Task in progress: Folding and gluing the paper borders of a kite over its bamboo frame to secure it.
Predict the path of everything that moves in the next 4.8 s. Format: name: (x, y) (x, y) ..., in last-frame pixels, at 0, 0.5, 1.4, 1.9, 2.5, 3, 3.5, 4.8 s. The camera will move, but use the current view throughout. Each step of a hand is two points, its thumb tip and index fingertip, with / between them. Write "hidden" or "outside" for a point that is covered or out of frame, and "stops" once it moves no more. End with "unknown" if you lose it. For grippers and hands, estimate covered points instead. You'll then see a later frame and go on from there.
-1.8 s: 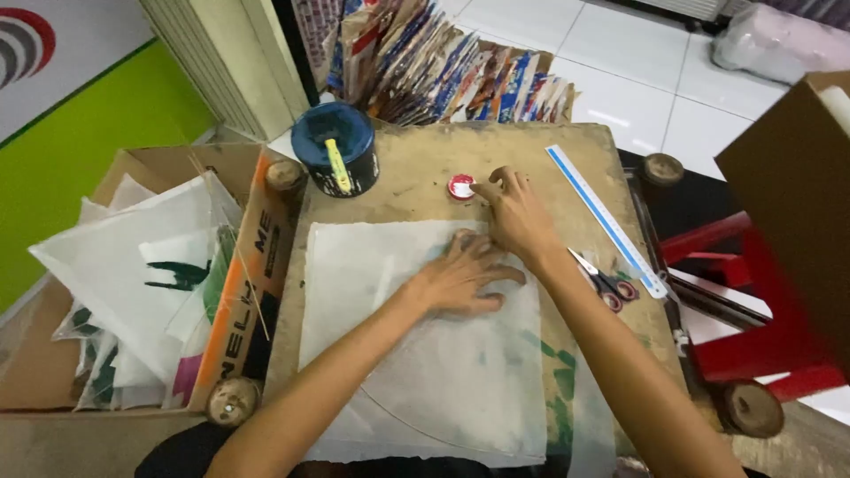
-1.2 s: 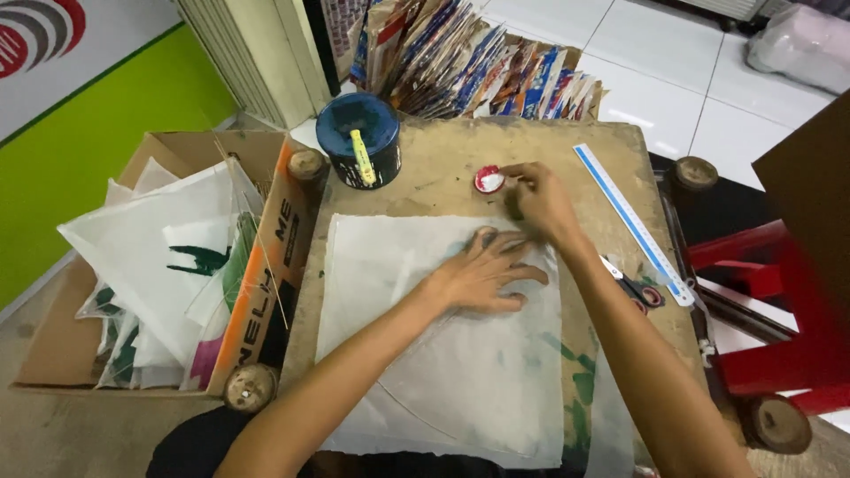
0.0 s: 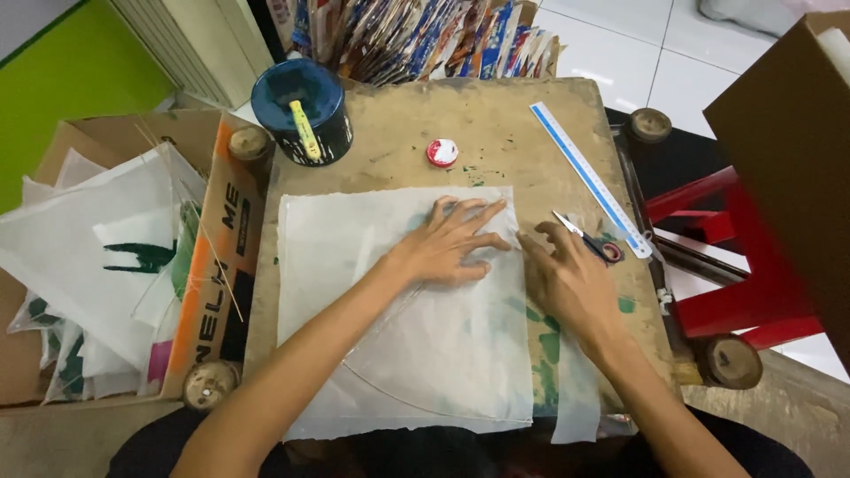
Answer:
left hand: (486, 268)/(500, 250) (486, 269)/(501, 250) (486, 267)/(500, 245) (501, 272)/(500, 249) (513, 293)/(505, 247) stops
right hand: (534, 261)/(519, 250) (564, 247)/(538, 230) (459, 167)/(452, 156) (551, 282)/(525, 260) (542, 282)/(523, 269) (540, 281)/(520, 262) (537, 275)/(516, 258) (458, 170)/(457, 169)

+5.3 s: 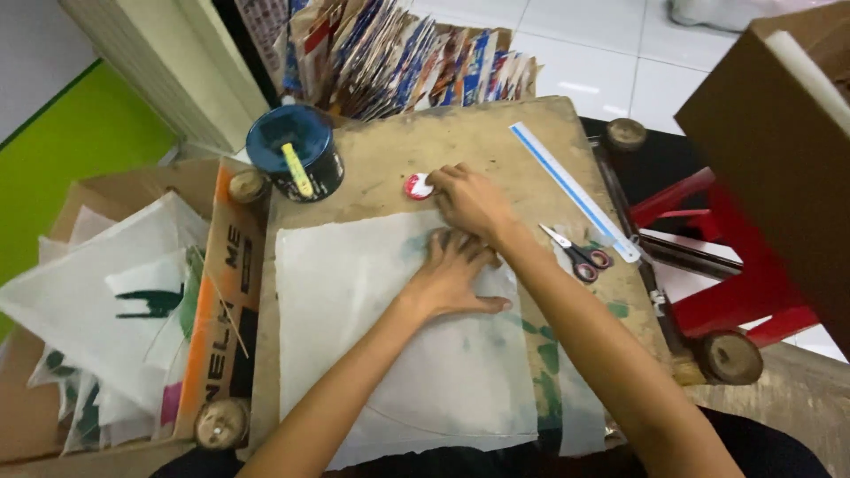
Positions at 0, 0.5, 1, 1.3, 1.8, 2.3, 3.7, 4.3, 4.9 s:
left hand: (506, 307)/(492, 265) (507, 322)/(496, 267) (509, 319)/(496, 264) (510, 319)/(495, 265) (509, 325)/(495, 265) (505, 322)/(493, 263) (514, 333)/(497, 264) stops
right hand: (438, 195)/(433, 189) (533, 304)/(527, 293) (536, 319)/(515, 302) (542, 322)/(521, 308) (510, 329)/(509, 309) (441, 200)/(435, 189) (548, 341)/(539, 343) (541, 339)/(520, 330) (540, 277)/(512, 267)

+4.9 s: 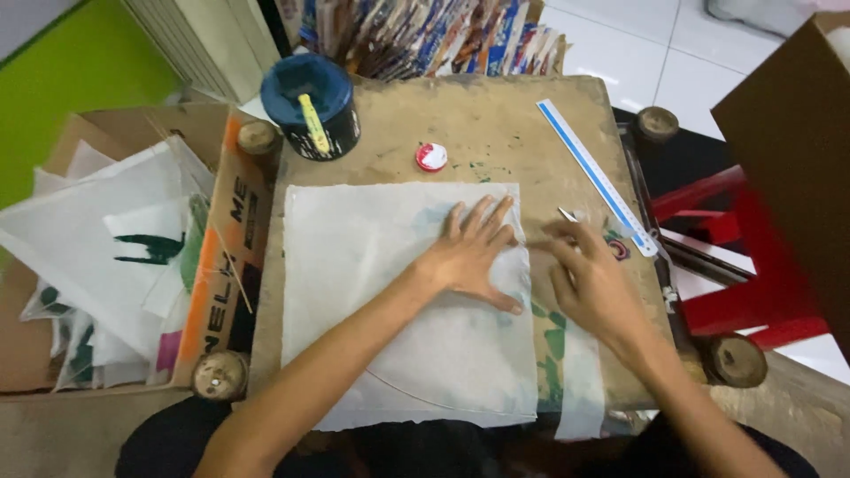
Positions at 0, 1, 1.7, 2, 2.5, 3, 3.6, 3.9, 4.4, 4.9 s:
white paper kite with bamboo frame: (406, 301) (406, 301) (406, 301) (406, 301) (406, 301) (406, 301) (418, 280) (433, 313) (417, 307) (413, 303)
left hand: (523, 316)/(510, 244) (521, 311)/(514, 237) (523, 334)/(511, 321) (525, 346)/(517, 318) (528, 363)/(518, 317) (527, 341)/(523, 312) (452, 269)/(438, 236) (437, 312)/(460, 295) (458, 319)/(478, 305) (528, 376)/(526, 307)
right hand: (558, 262)/(531, 249) (503, 184)/(482, 166) (563, 342)/(539, 326) (553, 336)/(533, 318) (550, 346)/(535, 336) (516, 225)/(490, 208) (494, 165)/(477, 145) (538, 218)/(547, 170) (576, 236)/(569, 194) (546, 224)/(537, 189)

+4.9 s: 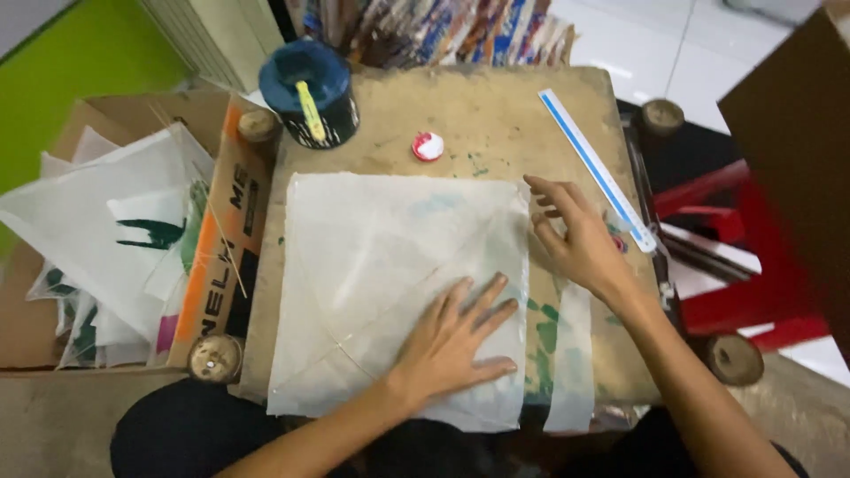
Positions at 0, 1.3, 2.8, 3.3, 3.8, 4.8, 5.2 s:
white paper kite with bamboo frame: (402, 295) (406, 275) (414, 269) stops
red cap with white glue: (428, 146) (546, 272) stops
left hand: (515, 368)/(515, 300) (498, 305)/(499, 283) (519, 378)/(505, 319) (512, 386)/(503, 307) (512, 391)/(509, 301) (513, 387)/(510, 317) (513, 394)/(503, 340)
right hand: (536, 217)/(527, 181) (552, 311)/(566, 255) (533, 344)/(516, 326) (533, 343)/(514, 325) (531, 346)/(512, 332) (545, 302)/(542, 280) (550, 294)/(548, 280)

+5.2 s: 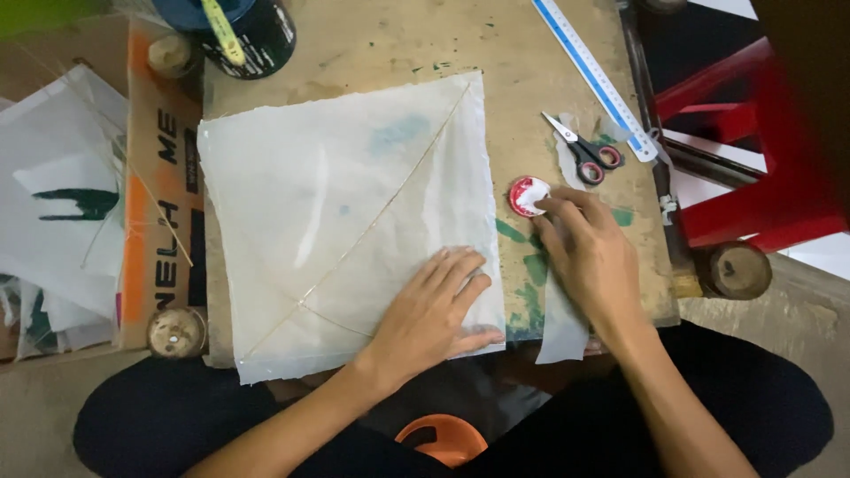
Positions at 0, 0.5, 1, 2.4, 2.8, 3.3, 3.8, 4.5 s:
left hand: (502, 336)/(488, 281) (500, 333)/(485, 283) (503, 335)/(484, 284) (497, 322)/(485, 259) (496, 319)/(484, 258) (495, 313)/(486, 262) (493, 312)/(486, 269) (491, 314)/(485, 272)
right hand: (538, 224)/(535, 208) (524, 305)/(502, 282) (526, 307)/(502, 299) (571, 234)/(539, 208) (563, 228)/(532, 205) (531, 304)/(501, 286) (533, 307)/(499, 286) (542, 320)/(500, 310)

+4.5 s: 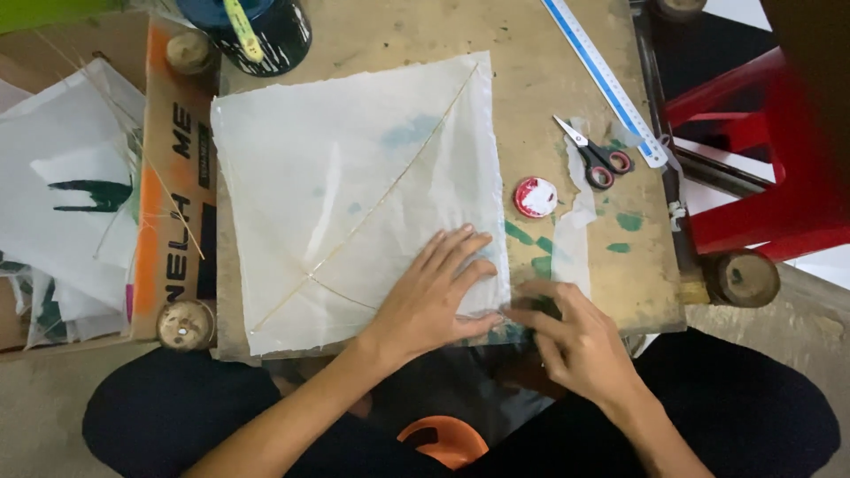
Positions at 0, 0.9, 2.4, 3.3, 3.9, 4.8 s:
red cap with white glue: (535, 197) (535, 197) (503, 29) (503, 37) stops
blue and white ruler: (602, 76) (602, 76) (602, 76) (602, 76) (602, 76) (596, 7)
strip of white paper: (571, 243) (571, 243) (571, 243) (591, 264) (646, 116) (580, 208)
left hand: (497, 316)/(493, 274) (494, 318)/(490, 274) (510, 323)/(504, 272) (580, 194)/(575, 187) (627, 95)/(620, 92) (603, 195)/(603, 153)
right hand: (548, 323)/(506, 313) (545, 337)/(507, 323) (499, 49)/outside (619, 172)/(615, 128) (629, 102)/(640, 52) (693, 31)/(700, 18)

